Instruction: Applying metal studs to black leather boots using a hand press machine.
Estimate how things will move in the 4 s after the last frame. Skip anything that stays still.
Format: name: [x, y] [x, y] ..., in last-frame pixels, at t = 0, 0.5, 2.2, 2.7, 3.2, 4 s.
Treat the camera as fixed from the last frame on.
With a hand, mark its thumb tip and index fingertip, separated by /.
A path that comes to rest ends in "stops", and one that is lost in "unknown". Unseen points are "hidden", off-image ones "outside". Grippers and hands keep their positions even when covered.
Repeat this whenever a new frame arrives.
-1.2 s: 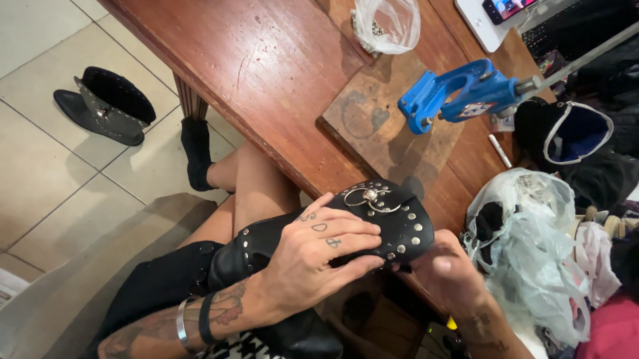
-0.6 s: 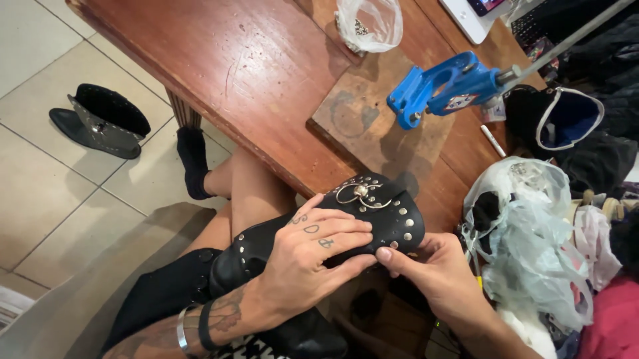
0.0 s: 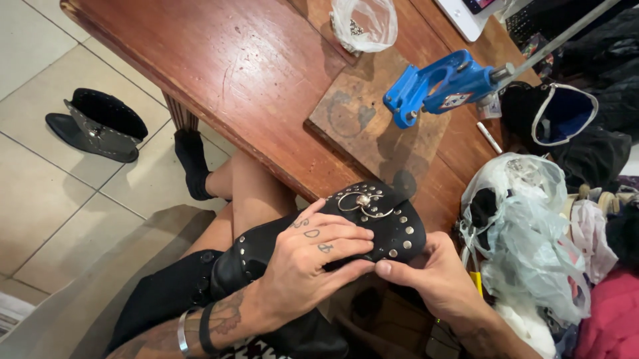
black studded leather boot: [278, 249] [278, 252] hidden hidden [326, 196] [324, 223]
left hand: [367, 268]/[366, 248] [360, 273]/[366, 250] outside outside outside [327, 244]/[303, 237]

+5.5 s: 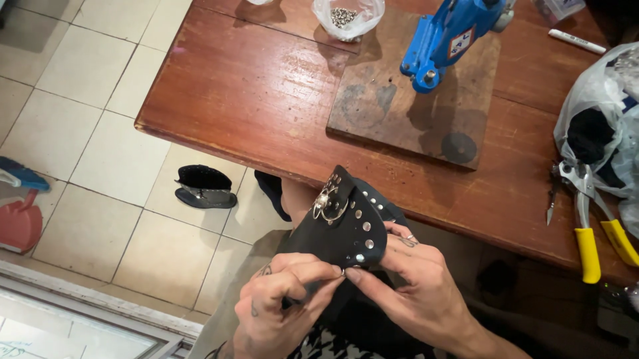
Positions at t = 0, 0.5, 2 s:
black studded leather boot: [337, 249] [334, 253] [393, 195]
left hand: [340, 273]/[298, 286] [336, 279]/[294, 288] [416, 108]/[419, 109]
right hand: [353, 274]/[348, 257] [349, 282]/[347, 260] [439, 136]/[430, 128]

